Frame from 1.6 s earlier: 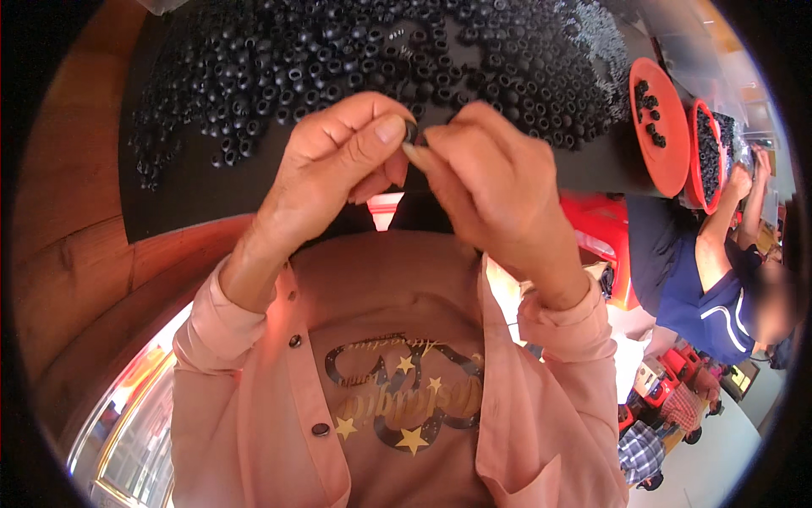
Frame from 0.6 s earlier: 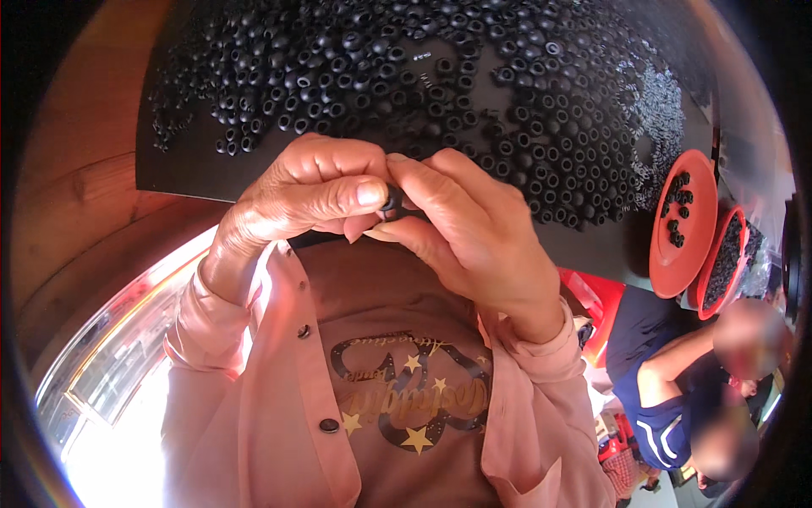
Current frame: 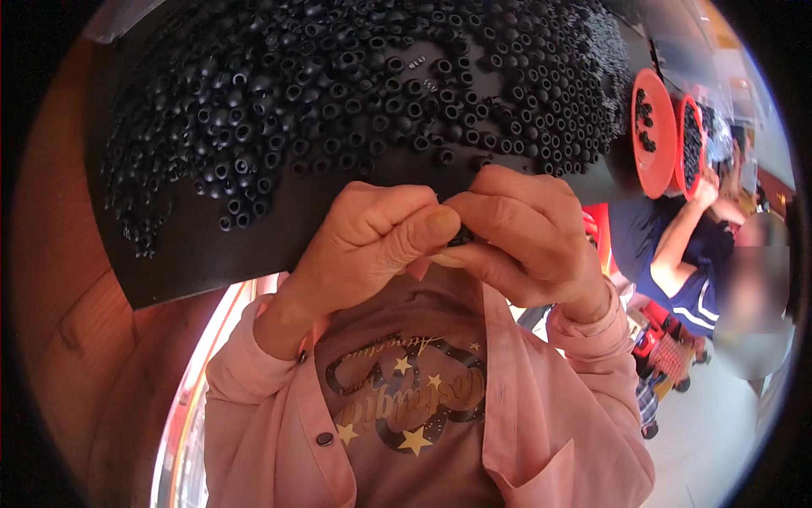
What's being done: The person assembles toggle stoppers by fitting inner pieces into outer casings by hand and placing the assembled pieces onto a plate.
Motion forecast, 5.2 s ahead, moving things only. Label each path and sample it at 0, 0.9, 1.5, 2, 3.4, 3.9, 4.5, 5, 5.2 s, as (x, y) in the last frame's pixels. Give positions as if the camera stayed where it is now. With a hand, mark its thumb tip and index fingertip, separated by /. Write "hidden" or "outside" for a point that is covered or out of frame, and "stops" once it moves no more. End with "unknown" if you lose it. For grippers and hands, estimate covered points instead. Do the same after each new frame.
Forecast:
black toggle stopper casing: (462, 235) (506, 209) hidden hidden hidden hidden hidden hidden hidden
black toggle stopper casing: hidden hidden hidden hidden hidden hidden hidden (459, 72) (480, 103)
left hand: (452, 215)/(423, 258) (443, 209)/(429, 248) (423, 185)/(422, 223) (430, 185)/(423, 227) (468, 218)/(442, 240) (470, 217)/(447, 238) unknown
right hand: (442, 260)/(452, 212) (488, 239)/(511, 206) (675, 144)/(673, 137) (561, 182)/(581, 149) (511, 149)/(521, 120) (466, 64)/(465, 48) (493, 79)/(494, 71) (464, 78)/(467, 61) (486, 116)/(494, 95)

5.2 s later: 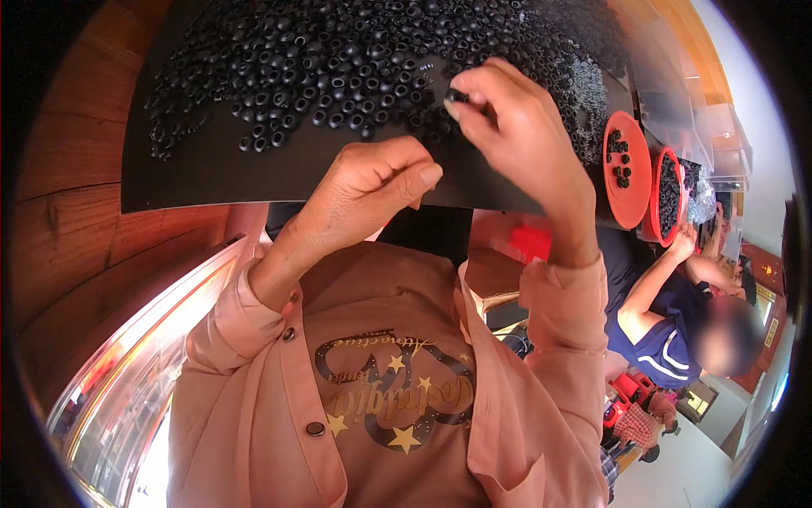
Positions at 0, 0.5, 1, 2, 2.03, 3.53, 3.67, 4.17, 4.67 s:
black toggle stopper casing: (457, 97) (437, 131) (438, 148) (415, 185) (414, 186) hidden hidden hidden hidden
left hand: (434, 171)/(424, 189) (413, 124)/(439, 131) (413, 124)/(441, 144) (410, 161)/(408, 176) (409, 162)/(407, 180) (366, 93)/(378, 112) (361, 95)/(376, 115) (346, 100)/(370, 114) (333, 114)/(351, 137)
right hand: (460, 107)/(468, 91) (443, 160)/(451, 119) (439, 169)/(448, 124) (458, 123)/(446, 90) (465, 100)/(454, 72) (430, 120)/(431, 124) (426, 120)/(427, 125) (397, 120)/(400, 130) (382, 155)/(388, 128)

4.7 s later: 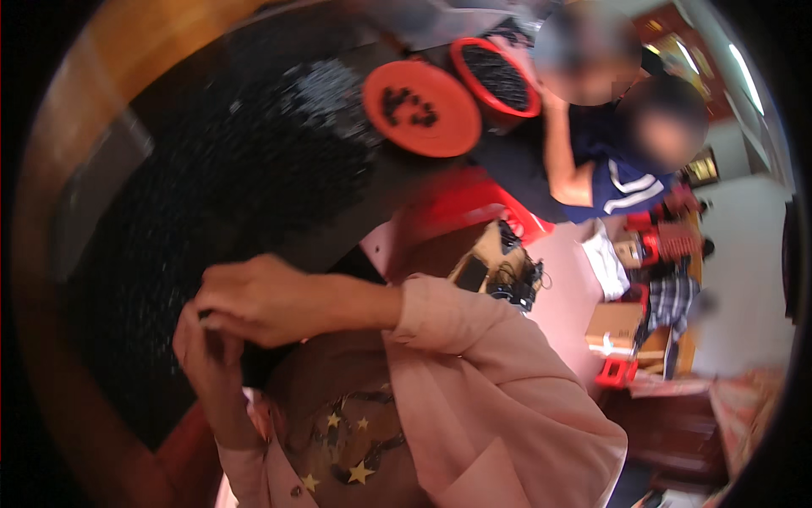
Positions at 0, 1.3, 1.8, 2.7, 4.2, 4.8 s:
black toggle stopper casing: hidden (240, 296) (227, 299) (242, 290) (251, 285) (275, 305)
small black inner plunger: hidden hidden (225, 265) (238, 287) hidden hidden
left hand: (189, 310)/(211, 311) (230, 296)/(248, 302) (210, 298)/(237, 300) (226, 283)/(256, 293) (229, 277)/(253, 298) (253, 287)/(277, 313)
right hand: (214, 327)/(202, 311) (243, 203)/(241, 201) (236, 269)/(223, 262) (256, 287)/(233, 282) (263, 291)/(252, 275) (277, 317)/(253, 290)

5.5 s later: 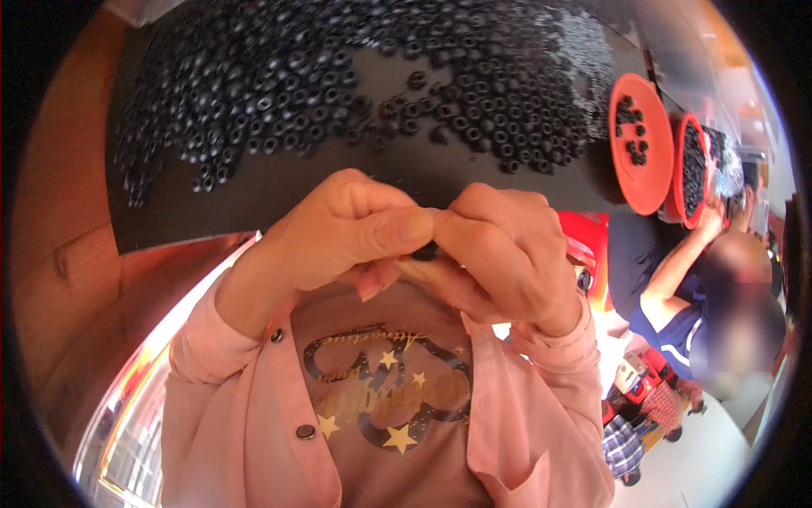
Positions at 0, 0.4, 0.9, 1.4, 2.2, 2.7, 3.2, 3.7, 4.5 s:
black toggle stopper casing: hidden hidden hidden hidden (436, 145) (443, 138) (432, 132) (387, 157) (364, 178)
left hand: (428, 214)/(405, 263) (377, 176)/(352, 226) (384, 182)/(357, 219) (386, 190)/(358, 222) (373, 184)/(355, 214) (375, 179)/(358, 209) (375, 180)/(363, 203) (369, 164)/(391, 154) (345, 159)/(371, 175)
right hand: (417, 254)/(433, 218) (646, 144)/(648, 141) (541, 112)/(545, 91) (448, 78)/(446, 53) (424, 198)/(431, 162) (444, 151)/(448, 119) (441, 143)/(440, 122) (394, 176)/(390, 118) (381, 181)/(361, 140)

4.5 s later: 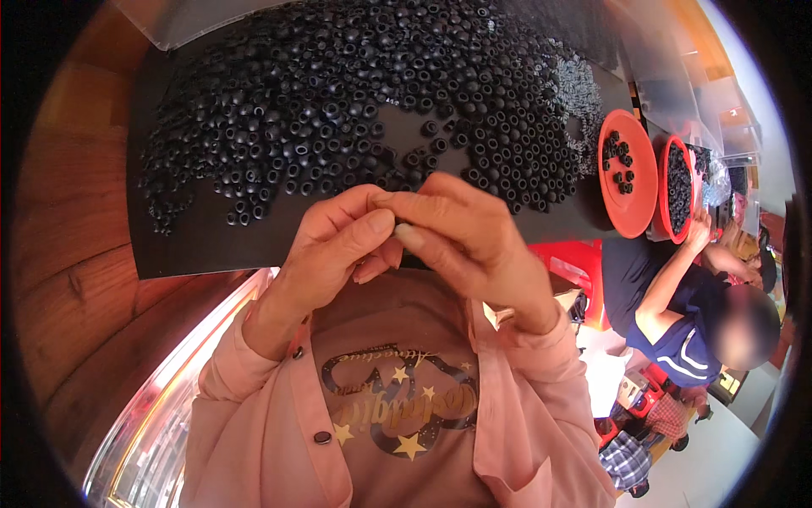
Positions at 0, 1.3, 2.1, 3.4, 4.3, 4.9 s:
black toggle stopper casing: (397, 222) (390, 191) (390, 190) hidden (384, 199) (390, 199)
left hand: (382, 206)/(402, 219) (364, 180)/(396, 188) (374, 179)/(397, 183) unknown
right hand: (411, 225)/(397, 191) (404, 176)/(397, 172) (454, 180)/(445, 145) (463, 123)/(452, 107) (403, 205)/(395, 186) (407, 212)/(404, 191)

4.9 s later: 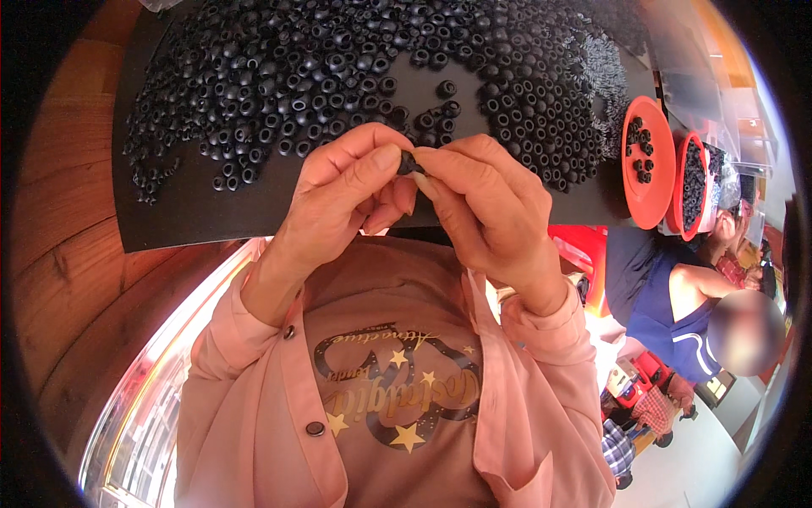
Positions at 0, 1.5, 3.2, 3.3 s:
black toggle stopper casing: (405, 163) (411, 165) (409, 187) (412, 189)
left hand: (383, 144)/(409, 156) (387, 147)/(413, 162) (390, 153)/(386, 189) (391, 153)/(387, 190)
right hand: (425, 179)/(425, 154) (422, 182)/(429, 161) (408, 210)/(409, 164) (411, 212)/(411, 166)

